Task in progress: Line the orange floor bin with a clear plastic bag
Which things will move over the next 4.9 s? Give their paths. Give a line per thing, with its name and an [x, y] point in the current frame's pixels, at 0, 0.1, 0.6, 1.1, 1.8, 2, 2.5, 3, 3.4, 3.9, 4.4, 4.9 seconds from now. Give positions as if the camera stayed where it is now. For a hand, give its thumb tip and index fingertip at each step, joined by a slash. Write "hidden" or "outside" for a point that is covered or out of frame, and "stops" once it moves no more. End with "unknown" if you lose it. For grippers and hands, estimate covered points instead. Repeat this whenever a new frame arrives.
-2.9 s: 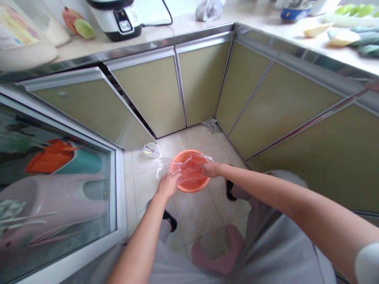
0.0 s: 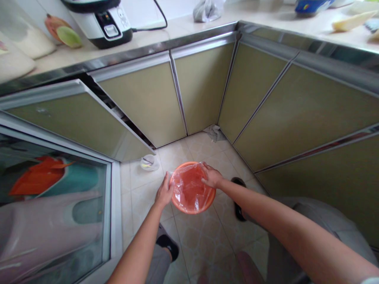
clear plastic bag: [191, 188] [191, 186] [191, 183] [192, 182] [195, 183] [195, 183] [196, 184] [195, 184] [194, 184] [196, 189] [198, 202] [201, 201]
orange plastic bin: [192, 188] [192, 188] [192, 188] [192, 188] [190, 180] [190, 180] [191, 181] [191, 181] [192, 181] [194, 187] [196, 197] [200, 198]
left hand: [173, 182]/[167, 172] [173, 181]/[167, 172] [174, 170]/[171, 166] [168, 175]/[167, 173] [203, 207]/[202, 205] [199, 207]/[200, 205] [196, 209]/[197, 207] [195, 210]/[196, 204] [200, 206]/[199, 201] [198, 215]/[197, 212] [176, 214]/[182, 216] [182, 217]/[189, 218]
right hand: [202, 180]/[200, 164] [201, 177]/[200, 161] [196, 173]/[196, 157] [205, 164]/[201, 158] [217, 177]/[213, 178] [218, 179]/[216, 180] [225, 188]/[222, 189] [225, 179]/[219, 180] [204, 197]/[202, 191] [210, 198]/[214, 196] [215, 205]/[220, 203] [194, 191]/[196, 191]

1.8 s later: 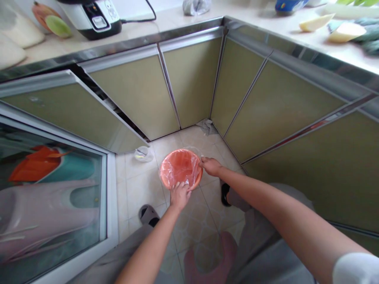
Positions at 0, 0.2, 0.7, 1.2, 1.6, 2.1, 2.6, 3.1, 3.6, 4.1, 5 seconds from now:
clear plastic bag: [182, 170] [181, 170] [183, 171] [182, 171] [182, 170] [184, 175] [185, 186] [189, 186] [182, 170] [177, 166] [173, 168]
orange plastic bin: [181, 170] [181, 170] [181, 171] [181, 171] [182, 170] [184, 175] [186, 184] [189, 185] [184, 172] [178, 169] [175, 168]
left hand: [189, 192]/[189, 190] [186, 192]/[187, 191] [183, 193]/[185, 192] [182, 194]/[184, 189] [187, 192]/[187, 187] [186, 199]/[185, 197] [166, 198]/[171, 200] [170, 201]/[177, 202] [182, 196]/[186, 192] [183, 187]/[185, 182] [180, 187]/[179, 185]
right hand: [204, 166]/[200, 167] [205, 168]/[203, 169] [211, 176]/[209, 177] [211, 168]/[207, 170] [191, 183]/[190, 179] [197, 185]/[201, 183] [201, 191]/[206, 189] [183, 178]/[185, 179] unknown

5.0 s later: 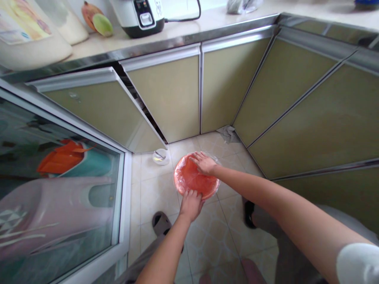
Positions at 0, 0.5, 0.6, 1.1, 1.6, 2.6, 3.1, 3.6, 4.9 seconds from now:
clear plastic bag: [197, 177] [197, 177] [197, 177] [197, 177] [197, 177] [197, 177] [197, 177] [196, 176] [205, 236]
left hand: [204, 200]/[201, 196] [198, 201]/[194, 198] [197, 201]/[194, 198] [196, 214]/[199, 209] unknown
right hand: [198, 166]/[191, 159] [211, 185]/[216, 183] [212, 184]/[216, 182] [232, 213]/[227, 210] unknown

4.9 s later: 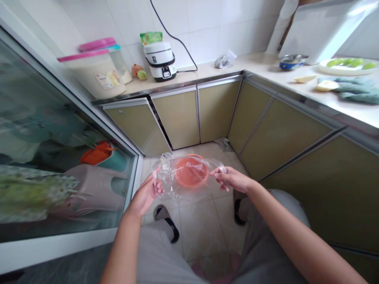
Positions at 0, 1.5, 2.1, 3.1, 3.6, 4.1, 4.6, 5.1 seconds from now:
clear plastic bag: [187, 175] [192, 202] [194, 197] [193, 192] [193, 192] [190, 190] [189, 201] [166, 138]
left hand: [156, 178]/[160, 169] [171, 190]/[171, 188] [168, 187]/[166, 185] [160, 138]/[165, 152] [171, 173]/[170, 180] [178, 178]/[177, 183] [173, 192]/[169, 197] unknown
right hand: [214, 174]/[211, 175] [214, 174]/[216, 175] [219, 169]/[224, 170] [201, 136]/[200, 151] [217, 168]/[219, 172] [208, 170]/[210, 171] [212, 187]/[214, 189] [204, 91]/[199, 95]

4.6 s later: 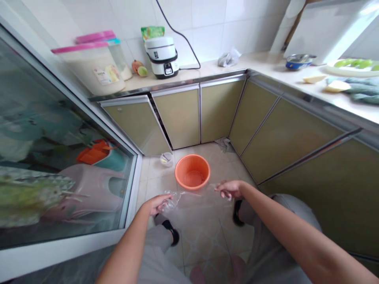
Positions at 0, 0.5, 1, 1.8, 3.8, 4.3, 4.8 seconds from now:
clear plastic bag: [192, 205] [175, 140] [191, 162] [193, 172] [187, 159] [189, 167] [194, 170]
right hand: [215, 189]/[217, 191] [211, 89]/[206, 93] [210, 166]/[214, 170] [227, 131]/[226, 133] unknown

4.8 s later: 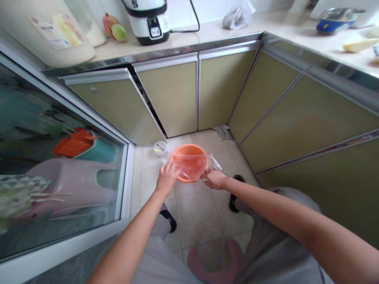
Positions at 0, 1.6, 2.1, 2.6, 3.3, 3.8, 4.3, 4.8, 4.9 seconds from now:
left hand: [174, 173]/[180, 168] [175, 164]/[173, 155] [172, 153]/[171, 152] [171, 156]/[172, 162] [182, 153]/[182, 154] [179, 147]/[177, 150] [178, 147]/[177, 151] [178, 151]/[176, 154] [177, 150]/[176, 154]

